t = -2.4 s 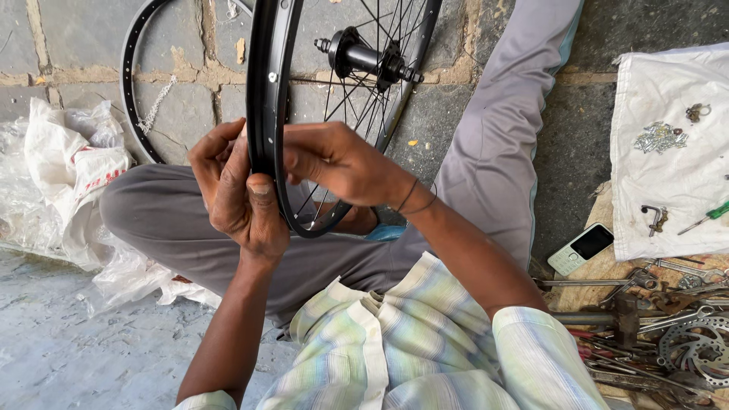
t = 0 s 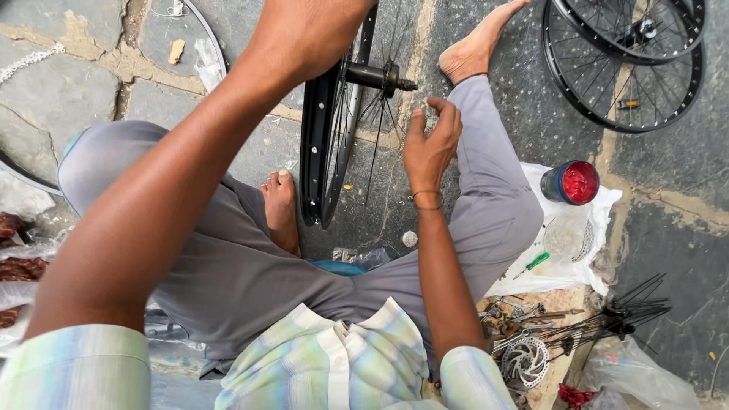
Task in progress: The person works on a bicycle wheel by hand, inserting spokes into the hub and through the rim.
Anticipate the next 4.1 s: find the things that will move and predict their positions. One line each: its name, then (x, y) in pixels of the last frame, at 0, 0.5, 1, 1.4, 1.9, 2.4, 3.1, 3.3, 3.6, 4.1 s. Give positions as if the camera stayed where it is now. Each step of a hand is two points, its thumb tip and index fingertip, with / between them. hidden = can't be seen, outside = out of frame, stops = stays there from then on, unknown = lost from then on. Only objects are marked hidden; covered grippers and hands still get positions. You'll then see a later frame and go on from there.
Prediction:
black spoked bicycle wheel: hidden (335, 94) (341, 87) (346, 81) (366, 75) (364, 71) stops
right hand: (421, 111)/(434, 99) (416, 37)/(411, 35) (395, 182)/(420, 146) (365, 130)/(372, 113) (368, 109)/(381, 73) (366, 84)/(382, 58) (370, 94)/(371, 105) (373, 97)/(369, 108) (370, 116)/(375, 107) (381, 78)/(370, 67)

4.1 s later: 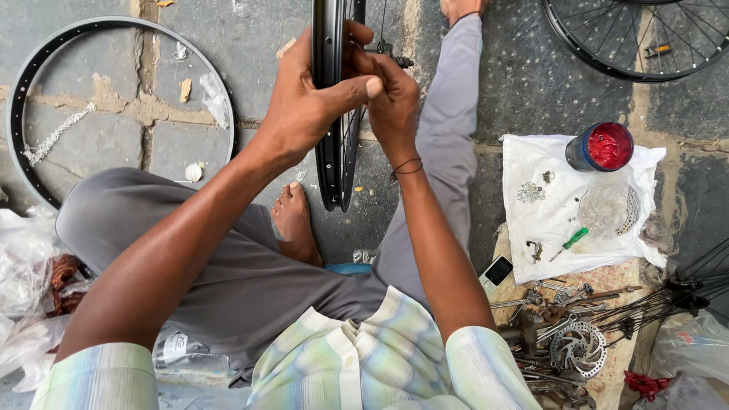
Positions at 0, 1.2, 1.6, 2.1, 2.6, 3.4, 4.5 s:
black spoked bicycle wheel: (339, 68) (328, 70) (330, 92) (335, 94) (335, 64) (309, 89) (339, 81)
left hand: (377, 88)/(363, 37) (342, 76)/(310, 20) (362, 106)/(332, 61) (339, 126)/(320, 109) (393, 118)/(350, 66) (396, 116)/(360, 73) (336, 53)/(334, 15)
right hand: (364, 69)/(355, 61) (353, 84)/(348, 81) (345, 102)/(349, 90) (537, 215)/(546, 213) (512, 175)/(515, 182) (351, 73)/(342, 29) (366, 84)/(347, 65)

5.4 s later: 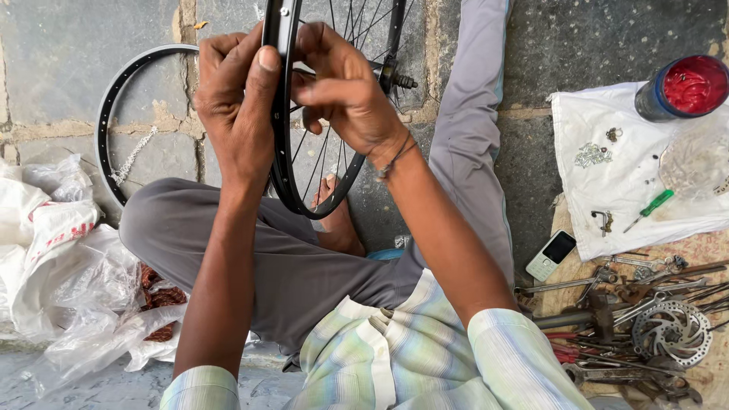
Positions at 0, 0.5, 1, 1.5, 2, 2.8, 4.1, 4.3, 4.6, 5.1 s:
black spoked bicycle wheel: (336, 74) (343, 74) (336, 74) (303, 69) (301, 74) (304, 75) (324, 74) (306, 79) (317, 77) (299, 89)
left hand: (271, 61)/(267, 27) (269, 58)/(268, 26) (272, 47)/(284, 24) (274, 66)/(278, 27) (275, 63)/(278, 18) (282, 54)/(280, 19) (346, 121)/(304, 75) (355, 118)/(316, 60) (356, 117)/(330, 70) (358, 115)/(326, 62)
right hand: (307, 55)/(291, 76) (301, 57)/(284, 80) (323, 56)/(316, 84) (331, 64)/(311, 73) (335, 71)/(321, 70) (335, 64)/(315, 59) (598, 182)/(602, 184) (590, 181)/(591, 182) (595, 160)/(605, 154) (324, 64)/(315, 19)

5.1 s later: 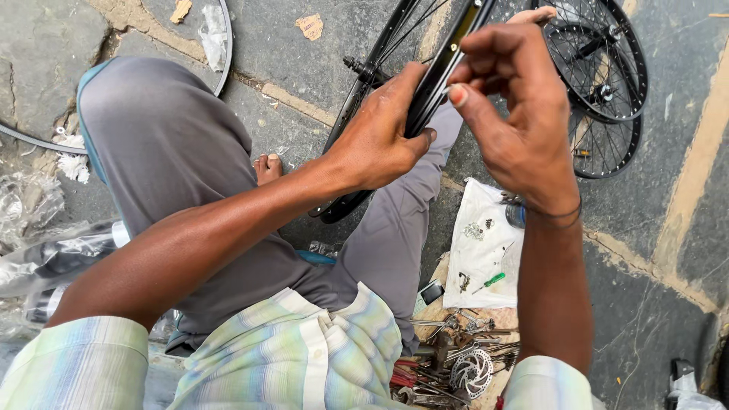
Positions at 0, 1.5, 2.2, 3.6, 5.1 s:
black spoked bicycle wheel: (404, 85) (434, 76) (433, 82) (428, 89) (424, 85)
left hand: (432, 134)/(431, 78) (421, 73)/(428, 33) (425, 58)/(431, 28) (396, 47)/(401, 14) (441, 104)/(415, 64)
right hand: (462, 88)/(481, 54) (423, 72)/(400, 53) (408, 83)/(406, 51) (406, 59)/(382, 48) (390, 132)/(381, 124)

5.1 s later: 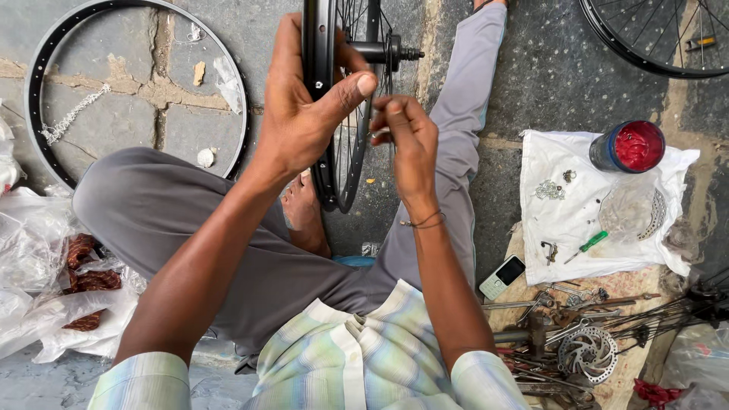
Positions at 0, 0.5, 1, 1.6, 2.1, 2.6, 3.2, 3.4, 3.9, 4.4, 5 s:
black spoked bicycle wheel: (347, 68) (348, 67) (335, 66) (340, 70) (349, 94) (356, 82) (356, 69) (347, 80) (330, 83) (344, 90) (367, 90)
small silver spoke nipple: hidden hidden hidden hidden hidden hidden (520, 83) (374, 82) hidden hidden hidden
left hand: (368, 82)/(335, 49) (373, 85)/(336, 47) (368, 79)/(332, 40) (381, 102)/(355, 36) (377, 126)/(343, 61) (388, 118)/(360, 68) (403, 118)/(369, 86) (401, 114)/(366, 75) (402, 111)/(368, 68) (346, 74)/(338, 35) (325, 72)/(326, 37)
right hand: (379, 118)/(368, 113) (373, 82)/(379, 94) (379, 108)/(384, 118) (376, 56)/(369, 41) (560, 168)/(561, 166) (541, 225)/(541, 222) (528, 92)/(521, 85) (389, 72)/(389, 67) (369, 65)/(384, 46) (381, 80)/(370, 53) (357, 88)/(337, 72)

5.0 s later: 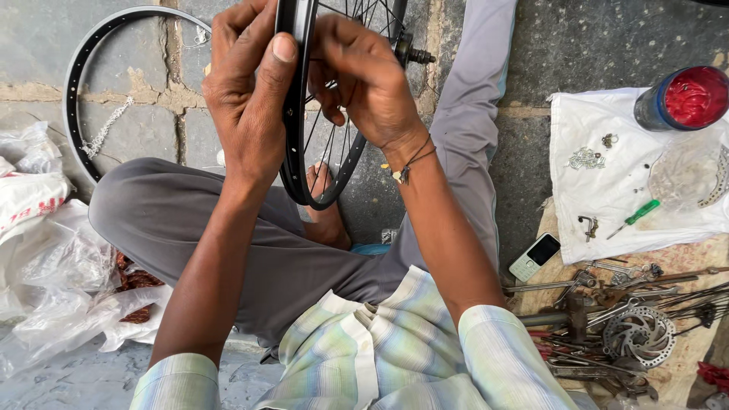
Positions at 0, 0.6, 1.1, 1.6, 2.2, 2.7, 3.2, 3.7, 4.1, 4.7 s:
black spoked bicycle wheel: (339, 63) (334, 72) (309, 85) (331, 76) (318, 62) (325, 64) (324, 62) (286, 78) (287, 80) (313, 55)
left hand: (288, 47)/(287, 8) (287, 43)/(292, 16) (298, 49)/(299, 18) (361, 109)/(320, 48) (361, 99)/(314, 78) (371, 85)/(326, 72) (381, 101)/(338, 62) (376, 101)/(342, 55) (373, 105)/(335, 56) (337, 78)/(338, 84)
right hand: (327, 61)/(306, 46) (328, 51)/(298, 40) (348, 33)/(326, 52) (397, 20)/(389, 5) (589, 162)/(603, 157) (591, 158)/(592, 161) (471, 48)/(474, 40) (316, 79)/(285, 34) (318, 84)/(291, 31) (394, 61)/(389, 49)

